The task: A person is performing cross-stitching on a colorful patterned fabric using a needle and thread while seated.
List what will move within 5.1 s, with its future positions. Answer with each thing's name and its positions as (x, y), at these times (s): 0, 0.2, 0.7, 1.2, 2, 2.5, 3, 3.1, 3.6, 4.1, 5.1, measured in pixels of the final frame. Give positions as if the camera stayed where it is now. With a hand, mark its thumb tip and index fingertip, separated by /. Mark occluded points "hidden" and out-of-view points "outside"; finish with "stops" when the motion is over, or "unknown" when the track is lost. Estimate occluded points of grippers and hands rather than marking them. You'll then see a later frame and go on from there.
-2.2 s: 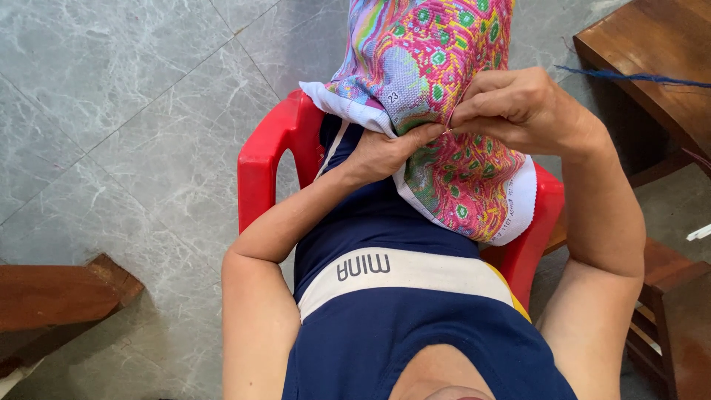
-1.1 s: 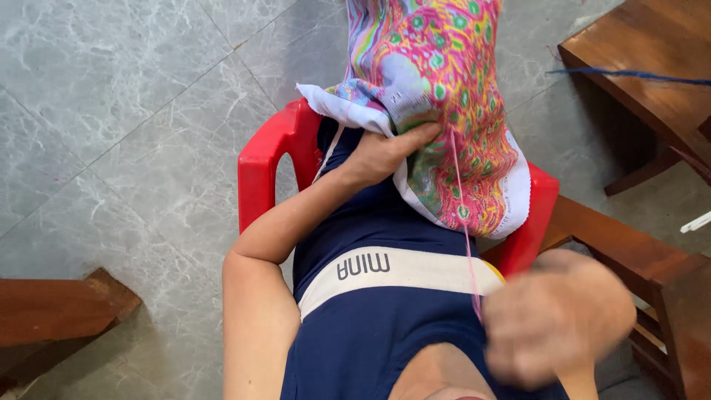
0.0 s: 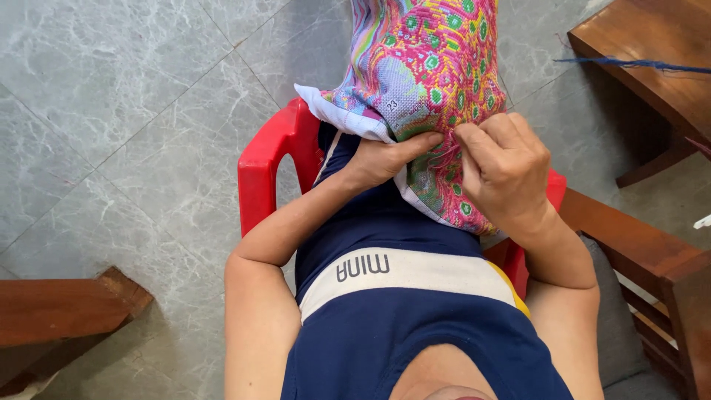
colorful patterned cross-stitch fabric: (435, 100) (433, 97) (430, 94) (431, 94) (451, 74) (470, 70) (483, 48) (481, 52) (429, 104) (437, 111) (433, 111)
needle with pink thread: (453, 131) (451, 130) (445, 127) (442, 128) hidden hidden hidden hidden hidden (438, 150) (438, 139)
left hand: (438, 138)/(439, 111) (440, 136)/(440, 110) (437, 126)/(436, 99) (439, 128)/(438, 100) (432, 145)/(432, 119) (414, 152)/(433, 156) (417, 165)/(417, 130) (415, 155)/(412, 123) (420, 145)/(418, 118) (424, 142)/(419, 116) (428, 157)/(422, 108)
right hand: (463, 130)/(459, 133) (461, 126)/(458, 129) (452, 125)/(450, 128) (444, 124)/(448, 123) outside unknown

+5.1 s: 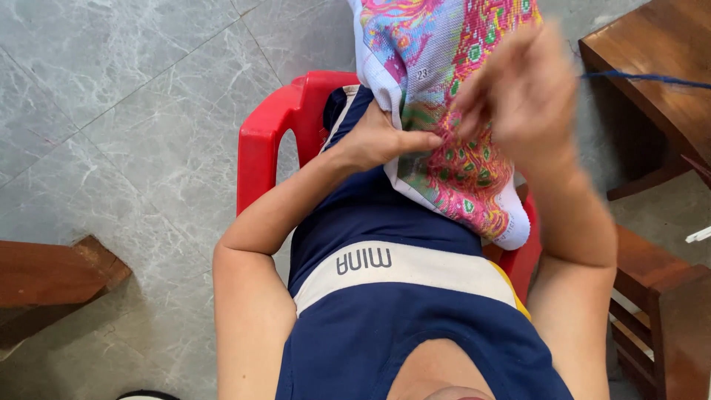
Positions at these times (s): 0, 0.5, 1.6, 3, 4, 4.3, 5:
needle with pink thread: (455, 120) hidden (451, 129) (447, 133) (466, 137) (459, 135) (459, 134)
left hand: (440, 140)/(438, 90) (438, 137)/(433, 84) (447, 129)/(439, 90) (451, 151)/(451, 106) (451, 139)/(447, 101) stops

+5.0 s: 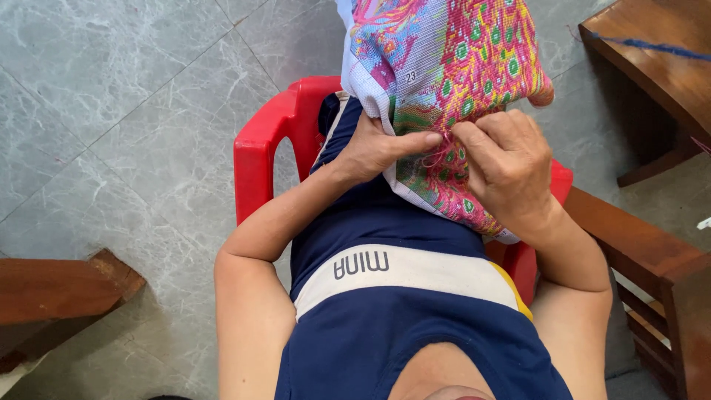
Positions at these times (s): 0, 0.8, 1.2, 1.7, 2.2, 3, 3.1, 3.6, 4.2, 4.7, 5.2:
needle with pink thread: (450, 131) (450, 129) (448, 128) (440, 131) (610, 154) (452, 130) (451, 131) (452, 132) (448, 133) (447, 136) (429, 242)
left hand: (439, 136)/(433, 94) (441, 126)/(435, 88) (442, 123)/(434, 90) (449, 140)/(442, 103) (439, 130)/(441, 93) (444, 131)/(432, 92) (443, 131)/(433, 92) (444, 131)/(438, 95) (444, 135)/(440, 98) (447, 152)/(440, 99) (446, 129)/(446, 101)
right hand: (466, 131)/(457, 131) (463, 125)/(454, 130) (457, 123)/(452, 125) (449, 134)/(446, 124) outside/(657, 211) (470, 140)/(456, 134) (471, 140)/(456, 134) (470, 141)/(460, 136) (462, 123)/(450, 129) (459, 141)/(450, 130) (461, 293)/(431, 283)

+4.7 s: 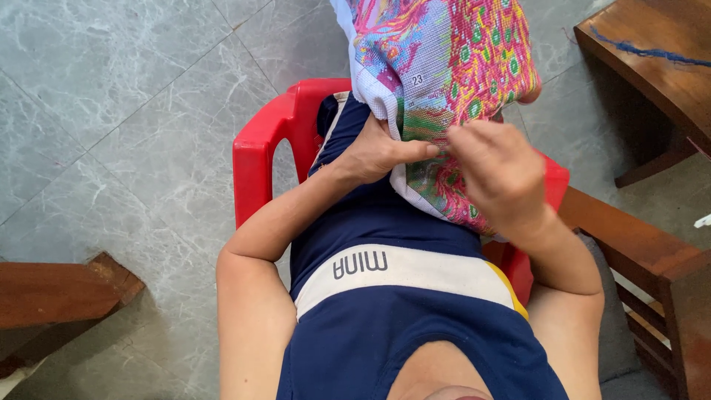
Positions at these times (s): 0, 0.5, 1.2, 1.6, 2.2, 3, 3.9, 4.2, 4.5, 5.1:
needle with pink thread: (447, 136) (430, 241) (459, 131) (457, 133) (455, 130) (450, 129) (439, 46) (457, 87) (472, 123) (455, 129)
left hand: (446, 152)/(439, 100) (445, 129)/(445, 101) (445, 139)/(440, 101) (446, 140)/(441, 102) (451, 118)/(440, 92) (446, 120)/(440, 94) (447, 151)/(448, 119) (444, 146)/(438, 96) (444, 134)/(439, 91) (448, 132)/(437, 96)
right hand: (458, 141)/(449, 130) (462, 291)/(432, 281) (468, 138)/(463, 133) (471, 138)/(463, 136) (465, 132)/(459, 131) (454, 129)/(453, 129) outside/(440, 44) outside/(471, 7) (491, 124)/(479, 118) (477, 130)/(461, 131)

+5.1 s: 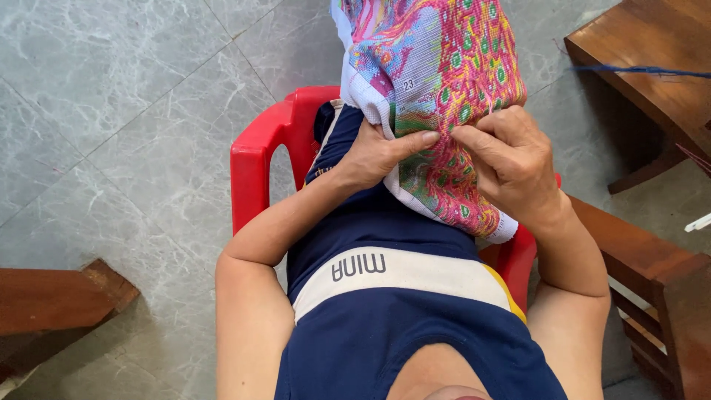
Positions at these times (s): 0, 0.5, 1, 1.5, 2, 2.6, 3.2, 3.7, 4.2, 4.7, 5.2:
needle with pink thread: (449, 132) (448, 134) (444, 139) (439, 256) (453, 141) (451, 140) (453, 140) (449, 138) (441, 138) (457, 136) (469, 123)
left hand: (442, 135)/(431, 100) (439, 134)/(436, 103) (447, 148)/(443, 106) (441, 137)/(438, 98) (443, 146)/(435, 104) (440, 147)/(436, 105) (440, 136)/(433, 98) (443, 135)/(429, 91) (452, 150)/(446, 116) (439, 141)/(439, 106) (439, 136)/(431, 90)
right hand: (470, 133)/(454, 134) (462, 127)/(454, 133) (453, 145)/(446, 133) (462, 333)/(443, 325) (465, 142)/(461, 139) (465, 142)/(458, 141) (465, 139)/(459, 141) (460, 134)/(453, 140) (453, 140)/(450, 127) (514, 85)/(511, 80) (487, 121)/(478, 116)

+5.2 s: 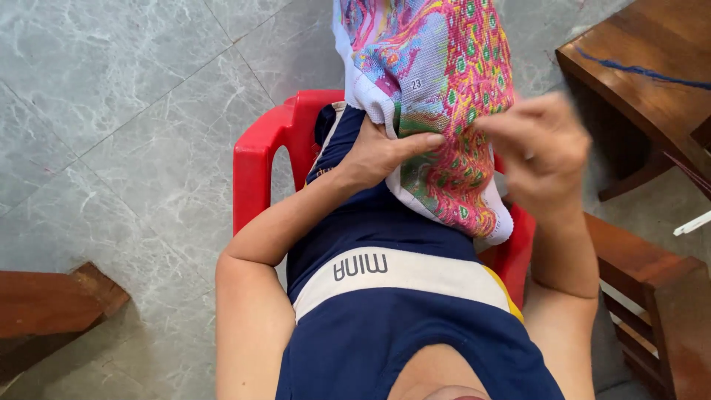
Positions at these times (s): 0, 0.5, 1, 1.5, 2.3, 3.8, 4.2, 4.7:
colorful patterned cross-stitch fabric: (450, 102) (449, 101) (451, 104) (452, 105) (454, 106) (450, 110) (454, 108) (459, 114)
needle with pink thread: (471, 126) (452, 131) (453, 135) (452, 136) (451, 138) (449, 141) (444, 141) (447, 246)
left hand: (441, 138)/(434, 94) (440, 133)/(436, 96) (443, 139)/(439, 101) (442, 135)/(437, 101) (446, 141)/(438, 103) (445, 143)/(444, 110) (444, 130)/(446, 104) (452, 141)/(450, 116)
right hand: (489, 125)/(480, 119) (475, 137)/(456, 135) (473, 142)/(459, 137) (474, 130)/(462, 138) (475, 140)/(462, 137) (453, 138)/(455, 133) (455, 153)/(443, 144) (476, 293)/(442, 302)

